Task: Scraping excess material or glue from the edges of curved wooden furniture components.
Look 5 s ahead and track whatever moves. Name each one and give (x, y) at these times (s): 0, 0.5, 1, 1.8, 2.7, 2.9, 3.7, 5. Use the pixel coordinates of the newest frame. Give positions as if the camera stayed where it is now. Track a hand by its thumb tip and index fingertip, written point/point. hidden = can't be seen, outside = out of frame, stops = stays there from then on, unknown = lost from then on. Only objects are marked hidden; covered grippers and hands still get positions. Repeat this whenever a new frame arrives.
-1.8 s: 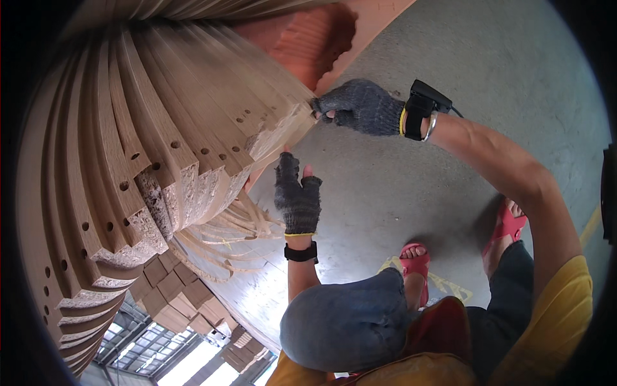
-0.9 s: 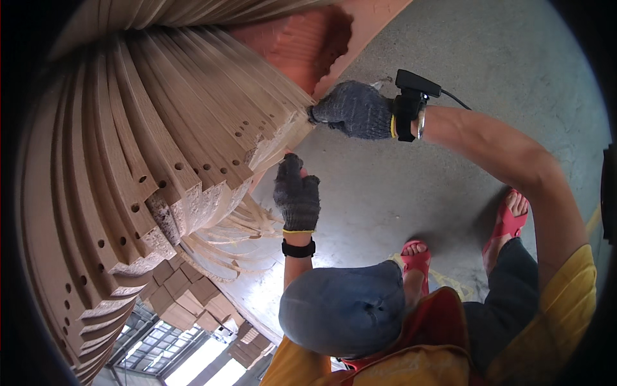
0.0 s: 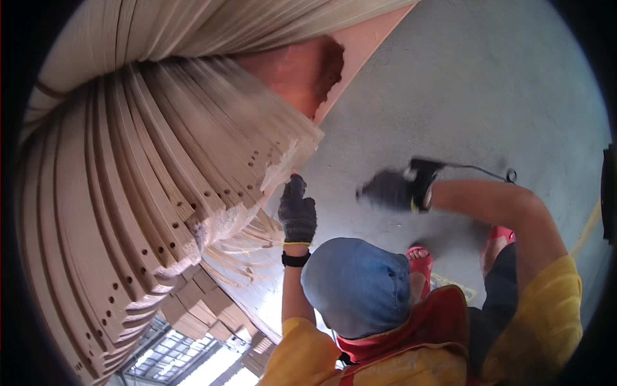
metal scraper knife with tape-wrapped handle: (361, 195) (363, 194) hidden hidden (304, 150) (304, 150) hidden (347, 205)
left hand: (305, 198)/(294, 171) (349, 195)/(326, 178) (306, 185)/(296, 168) (298, 175)/(288, 158) (301, 161)/(294, 157) (299, 160)/(293, 156) (304, 169)/(299, 156) (348, 215)/(337, 209)
right hand: (364, 189)/(360, 184) (346, 156)/(348, 158) (313, 166)/(312, 172) (337, 179)/(336, 188) (335, 166)/(332, 177) (343, 157)/(340, 168) (361, 139)/(358, 152) (346, 145)/(345, 157)

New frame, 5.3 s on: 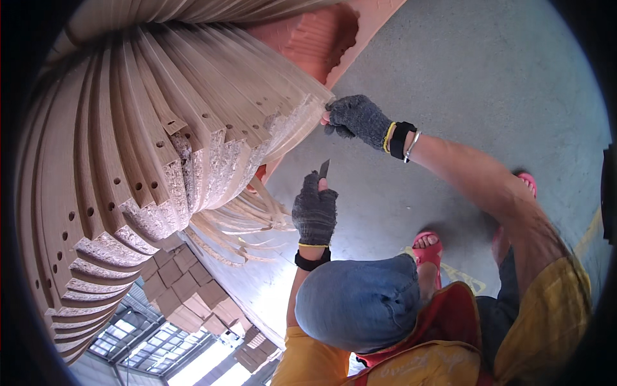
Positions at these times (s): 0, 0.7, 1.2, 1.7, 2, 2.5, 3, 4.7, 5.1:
metal scraper knife with tape-wrapped handle: (323, 171) (312, 128) hidden hidden hidden hidden (311, 109) stops
left hand: (325, 178)/(317, 176) (317, 141)/(306, 128) (310, 140)/(301, 117) (303, 135)/(299, 118) (301, 134)/(299, 116) (306, 136)/(298, 117) (309, 121)/(300, 114) (305, 124)/(301, 123) (311, 127)/(303, 125)
right hand: (325, 114)/(327, 124) (350, 130)/(344, 150) (337, 128)/(327, 131) (344, 130)/(335, 136) (356, 136)/(348, 139) (365, 132)/(357, 137) (361, 129)/(354, 133) (396, 105)/(384, 107) (396, 115)/(384, 117)

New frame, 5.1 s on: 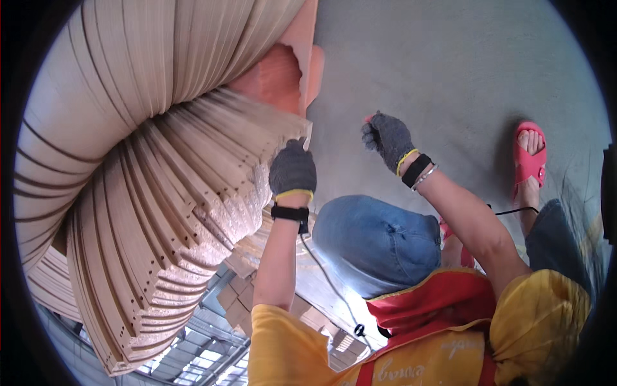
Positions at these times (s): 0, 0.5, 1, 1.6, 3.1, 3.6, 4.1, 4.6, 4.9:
metal scraper knife with tape-wrapped handle: (302, 142) (317, 172) (352, 197) (360, 201) (315, 194) (351, 169) (345, 104) (322, 122) (313, 118)
left hand: (307, 153)/(301, 153) (320, 179)/(315, 175) (356, 204)/(349, 200) (362, 208)/(362, 207) (319, 195)/(323, 188) (351, 177)/(345, 165) (349, 199)/(354, 190) (385, 193)/(387, 184) (389, 185)/(392, 176)
right hand: (376, 114)/(366, 120) (336, 133)/(334, 150) (308, 135)/(317, 147) (314, 135)/(315, 147) (364, 177)/(367, 186) (350, 153)/(354, 171) (349, 112)/(353, 104) (332, 121)/(321, 118) (329, 114)/(319, 112)

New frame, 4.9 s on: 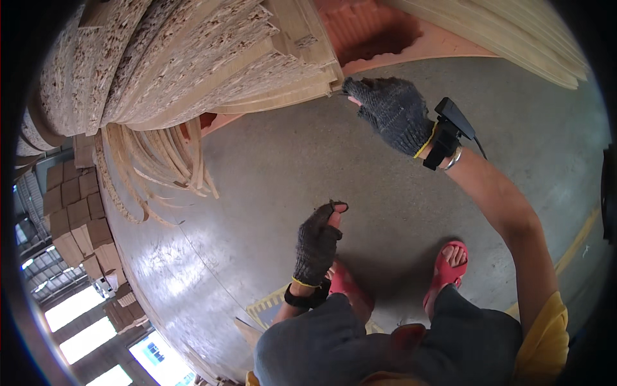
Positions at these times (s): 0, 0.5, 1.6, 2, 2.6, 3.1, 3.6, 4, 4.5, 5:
metal scraper knife with tape-wrapped handle: (342, 92) (343, 86) (345, 89) (338, 88) (345, 90) (417, 165) (415, 152) (399, 141) (386, 136) (390, 134)
left hand: (339, 212)/(343, 206) (340, 215)/(345, 210) (319, 214)/(323, 208) (323, 211)/(328, 206) (288, 210)/(289, 202) (316, 129)/(312, 143) (337, 88)/(339, 107) (335, 95)/(329, 105) (351, 88)/(348, 101) (360, 86)/(354, 98)
right hand: (359, 105)/(354, 94) (361, 95)/(351, 82) (362, 105)/(354, 90) (364, 101)/(359, 89) (356, 104)/(355, 95) (412, 168)/(403, 174) (417, 161)/(407, 152) (389, 125)/(378, 129) (376, 104)/(357, 106) (377, 90)/(361, 97)

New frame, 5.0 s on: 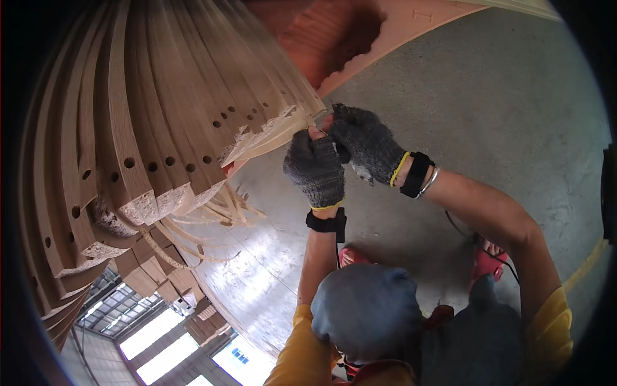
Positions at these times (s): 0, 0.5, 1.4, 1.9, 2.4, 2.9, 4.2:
metal scraper knife with tape-wrapped handle: (353, 154) (327, 110) (319, 107) (324, 111) (334, 133) (325, 112) (327, 112)
left hand: (314, 128)/(317, 134) (310, 126)/(320, 127) (336, 154)/(343, 155) (323, 151)/(331, 150) (284, 176)/(296, 169) (302, 168)/(312, 163) (283, 177)/(294, 169)
right hand: (329, 124)/(322, 132) (324, 125)/(319, 125) (345, 119)/(331, 104) (335, 118)/(333, 110) (344, 154)/(335, 139) (348, 125)/(337, 109) (345, 130)/(338, 117)

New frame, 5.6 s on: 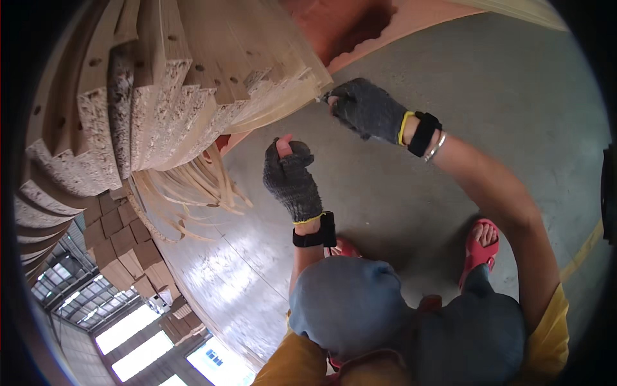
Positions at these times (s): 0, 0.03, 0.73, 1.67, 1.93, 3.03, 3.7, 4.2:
metal scraper knife with tape-wrapped handle: (325, 97) (327, 98) (356, 137) (346, 80) (341, 82) (403, 162) (358, 179) (356, 193)
left hand: (281, 141)/(291, 137) (279, 140)/(290, 137) (322, 92)/(325, 102) (318, 95)/(316, 100) (319, 95)/(317, 98) (406, 186)/(417, 184) (354, 184)/(378, 185) (353, 198)/(373, 202)
right hand: (333, 107)/(335, 108) (329, 109)/(333, 115) (334, 99)/(329, 108) (330, 86)/(328, 97) (329, 88)/(325, 101) (383, 131)/(381, 142) (336, 90)/(362, 78) (355, 79)/(366, 69)

